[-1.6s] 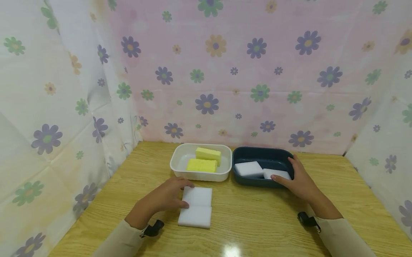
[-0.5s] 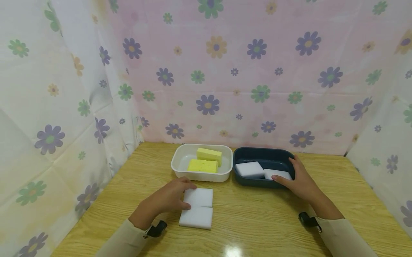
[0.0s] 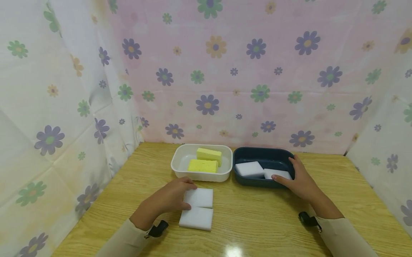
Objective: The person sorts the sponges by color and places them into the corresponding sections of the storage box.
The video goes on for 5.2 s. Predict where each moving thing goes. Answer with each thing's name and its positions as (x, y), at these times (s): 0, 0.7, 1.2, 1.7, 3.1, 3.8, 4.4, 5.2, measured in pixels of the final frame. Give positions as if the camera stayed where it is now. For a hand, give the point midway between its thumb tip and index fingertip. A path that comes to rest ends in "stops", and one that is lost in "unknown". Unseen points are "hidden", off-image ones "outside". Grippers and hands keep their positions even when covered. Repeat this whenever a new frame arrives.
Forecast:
white sponge: (199, 198) (201, 197) (205, 196) (215, 184) (241, 174) (247, 166) (251, 164) (262, 162)
left hand: (191, 199) (192, 197) (200, 195) (207, 183) (226, 178) (235, 169) (240, 165) (250, 165)

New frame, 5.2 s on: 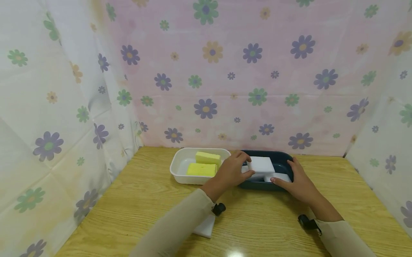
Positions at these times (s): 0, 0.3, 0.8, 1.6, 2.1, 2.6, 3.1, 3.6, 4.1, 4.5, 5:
white sponge: (261, 165) (268, 166) (274, 169) stops
white sponge: (205, 227) (205, 227) (205, 227) (205, 227) (205, 227) (205, 227) (205, 227) (205, 227) (205, 227) (205, 227) (187, 226)
left hand: (248, 167) (254, 169) (261, 172) (260, 175) (247, 173) (224, 167) (203, 172) (191, 199) (186, 214) (182, 220) (180, 222)

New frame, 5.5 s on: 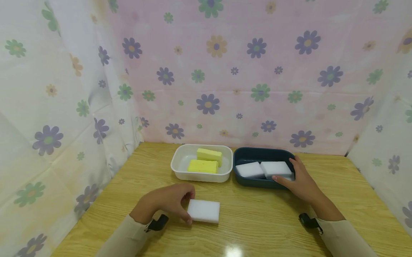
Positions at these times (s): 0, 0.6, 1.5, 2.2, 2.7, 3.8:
white sponge: (203, 211) (218, 196) (236, 169) (250, 165) (255, 159) hidden
left hand: (187, 212) (200, 198) (217, 176) (232, 169) (239, 163) unknown

